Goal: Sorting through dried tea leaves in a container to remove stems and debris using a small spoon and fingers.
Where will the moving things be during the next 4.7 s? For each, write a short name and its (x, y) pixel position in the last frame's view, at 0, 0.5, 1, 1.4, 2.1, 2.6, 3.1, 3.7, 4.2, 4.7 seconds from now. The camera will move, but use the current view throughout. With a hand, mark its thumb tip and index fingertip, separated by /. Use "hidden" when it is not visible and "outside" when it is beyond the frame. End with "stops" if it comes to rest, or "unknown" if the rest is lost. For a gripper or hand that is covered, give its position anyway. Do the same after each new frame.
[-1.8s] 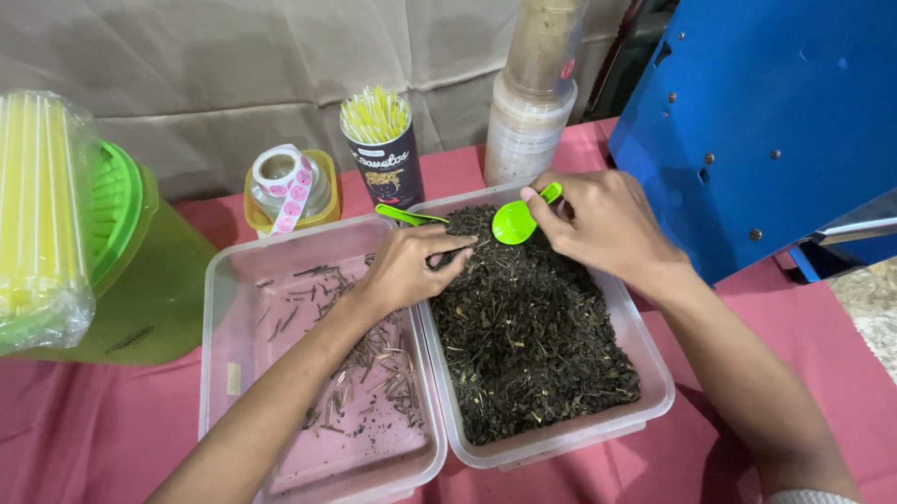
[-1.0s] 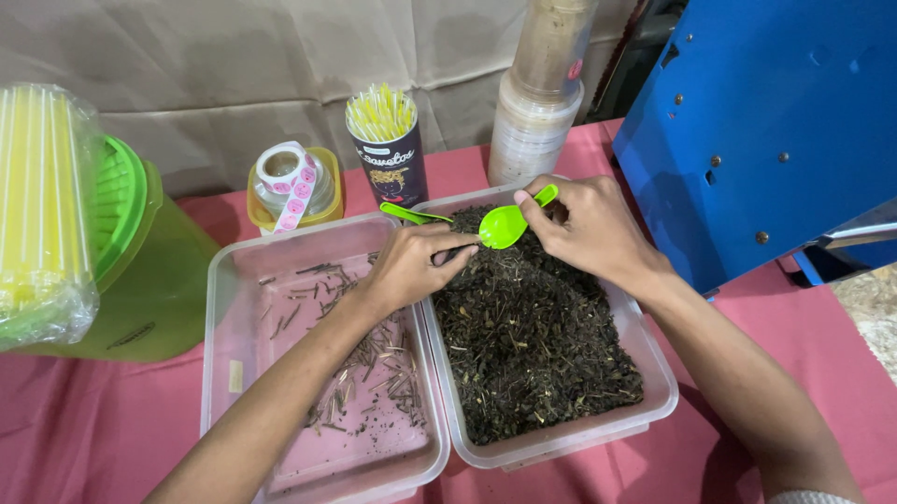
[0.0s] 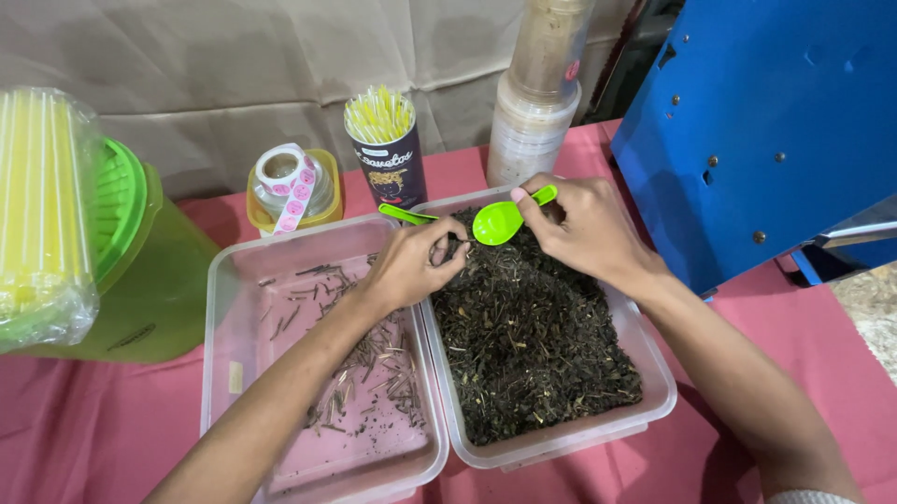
green plastic spoon: (507, 218) (494, 227) (460, 261) (449, 293) (513, 246) (564, 196) (562, 218) (544, 228) (581, 223) (550, 275)
left hand: (460, 256)/(463, 243) (460, 261)/(457, 247) (422, 289)/(430, 279) (394, 321)/(417, 311) (473, 260)/(480, 253) (467, 251)/(474, 245) (468, 270)/(476, 259) (468, 254)/(474, 253) (465, 256)/(471, 253) (469, 249)/(483, 244)
right hand: (524, 196)/(521, 209) (508, 203)/(504, 215) (478, 246)/(473, 258) (465, 284)/(449, 284) (520, 232)/(523, 230) (574, 193)/(577, 194) (574, 217)/(560, 213) (559, 224)/(561, 219) (578, 204)/(604, 212) (544, 273)/(574, 287)

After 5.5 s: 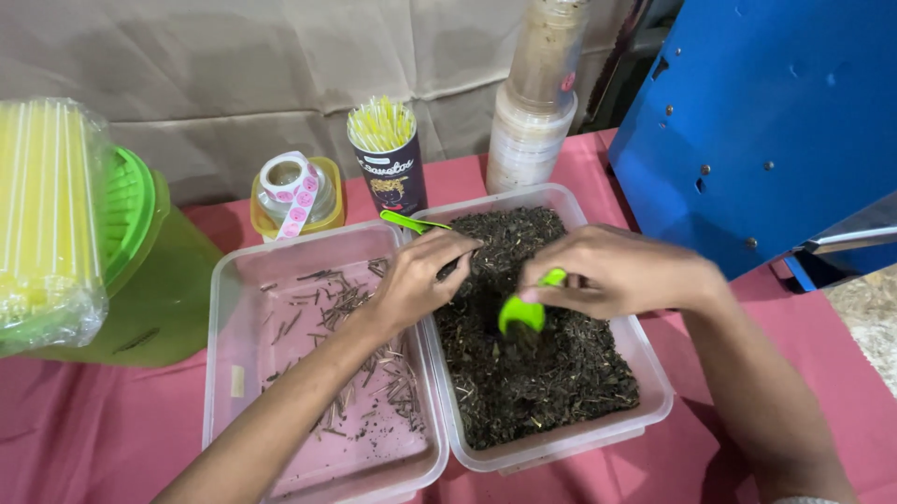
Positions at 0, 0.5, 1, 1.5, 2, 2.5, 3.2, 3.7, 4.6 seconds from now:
green plastic spoon: (527, 305) (548, 286) (532, 236) (523, 244) (509, 252) (511, 245) (507, 248) (508, 232) (506, 240)
left hand: (470, 253)/(481, 247) (470, 257)/(481, 248) (473, 252)/(475, 250) (461, 255)/(449, 263) (469, 262)/(457, 264) (471, 264)/(459, 267) (474, 261)/(469, 264) (472, 253)/(467, 255) (476, 251)/(474, 253)
right hand: (533, 298)/(508, 302) (538, 269)/(558, 281) (536, 221)/(546, 227) (522, 217)/(536, 230) (502, 222)/(515, 234) (507, 219)/(516, 223) (502, 215)/(512, 227) (519, 193)/(523, 212) (514, 207)/(520, 228)

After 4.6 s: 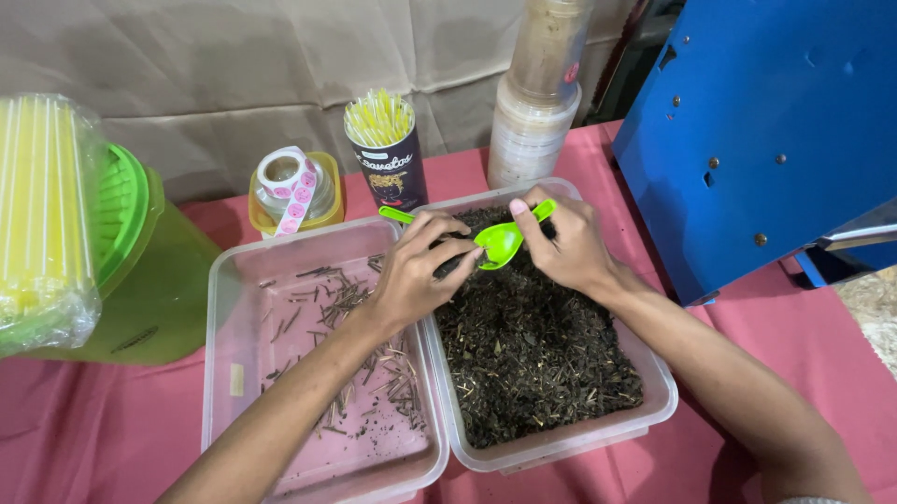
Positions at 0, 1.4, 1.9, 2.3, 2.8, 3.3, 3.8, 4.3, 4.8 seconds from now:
left hand: (477, 249)/(475, 251) (482, 273)/(489, 265) (480, 273)/(486, 267) (476, 257)/(482, 256) (473, 253)/(483, 245) (471, 253)/(480, 252) (471, 247)/(481, 240) (470, 257)/(468, 255) (468, 253)/(477, 251)

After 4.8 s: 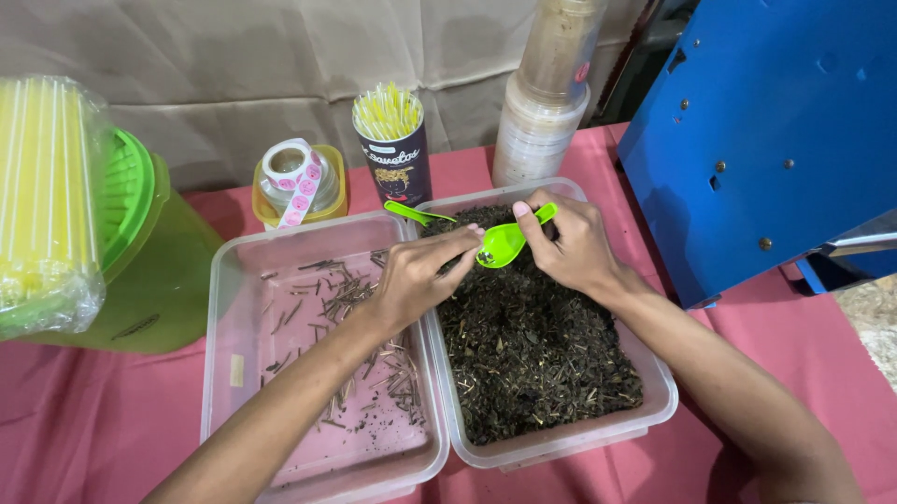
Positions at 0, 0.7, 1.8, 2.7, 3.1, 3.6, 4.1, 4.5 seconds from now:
left hand: (473, 250)/(483, 249) (474, 249)/(484, 250) (483, 247)/(485, 245) (479, 257)/(468, 268) (480, 257)/(467, 270) (480, 255)/(466, 268) (475, 248)/(461, 263) (471, 248)/(457, 264)
right hand: (518, 204)/(526, 224) (518, 205)/(526, 224) (514, 224)/(519, 227) (519, 207)/(533, 226) (519, 206)/(534, 227) (521, 204)/(534, 227) (518, 209)/(532, 228) (524, 203)/(536, 226)

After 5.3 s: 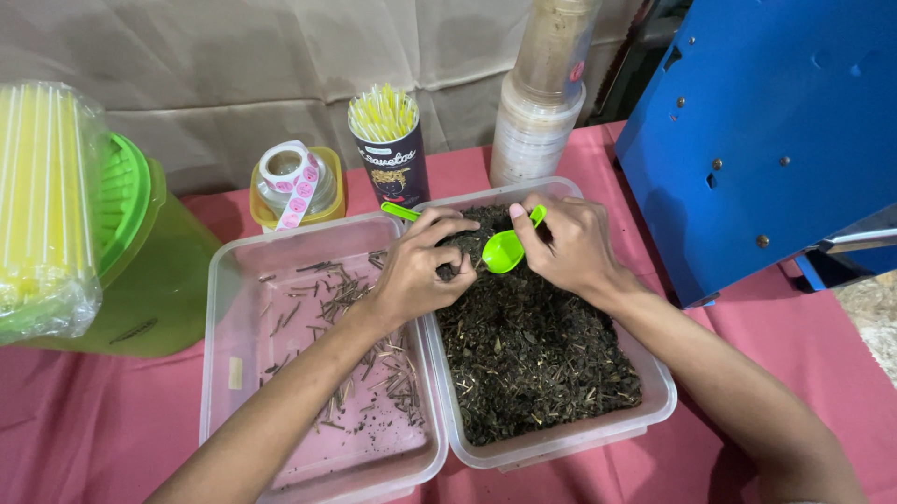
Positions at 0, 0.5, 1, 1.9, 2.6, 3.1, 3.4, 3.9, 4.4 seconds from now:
green plastic spoon: (510, 245) (508, 243) (509, 243) (512, 239) (512, 239) (521, 227) (524, 225) (520, 224) (507, 265)
left hand: (469, 254)/(451, 270) (472, 253)/(455, 268) (476, 253)/(459, 266) (479, 252)/(465, 265) (482, 258)/(477, 263) (471, 259)/(485, 244) (477, 256)/(485, 250) (466, 238)/(471, 237) (455, 228)/(451, 236)
right hand: (516, 206)/(531, 228) (513, 208)/(528, 229) (515, 204)/(528, 227) (520, 194)/(530, 218) (520, 195)/(528, 218) (537, 183)/(534, 204) (541, 179)/(537, 200) (535, 184)/(533, 203) (495, 229)/(507, 249)

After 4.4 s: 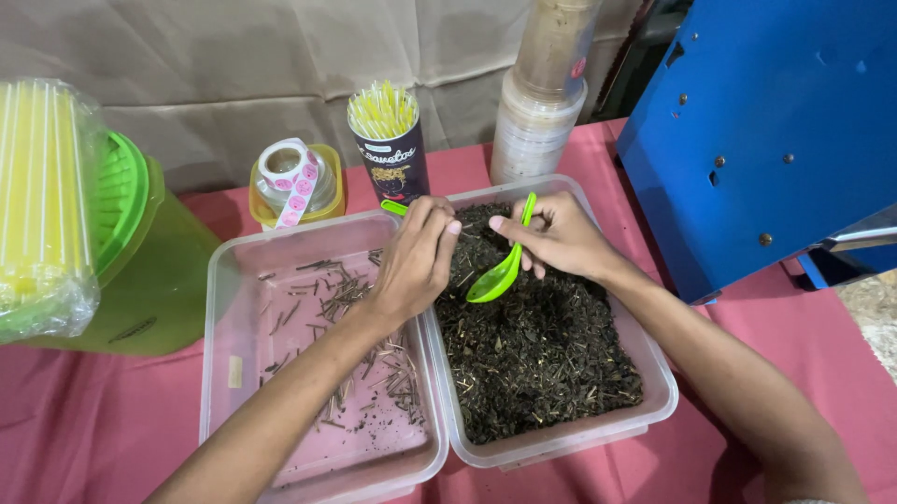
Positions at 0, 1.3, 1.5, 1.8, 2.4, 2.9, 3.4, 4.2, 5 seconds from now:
green plastic spoon: (507, 263) (493, 266) (500, 246) (510, 228) (517, 219) (526, 214) (526, 215) (521, 221) (520, 223)
left hand: (455, 226)/(451, 234) (463, 230)/(456, 239) (462, 228)/(458, 235) (469, 236)/(464, 238) (461, 245)/(471, 234) (475, 244)/(481, 237) (470, 238)/(472, 235) (474, 241)/(476, 240) (480, 255)/(483, 240)
right hand: (495, 227)/(507, 248) (487, 245)/(499, 256) (506, 212)/(512, 229) (518, 191)/(522, 212) (534, 178)/(531, 202) (543, 172)/(539, 197) (547, 173)/(541, 199) (536, 180)/(542, 213) (531, 183)/(546, 216)

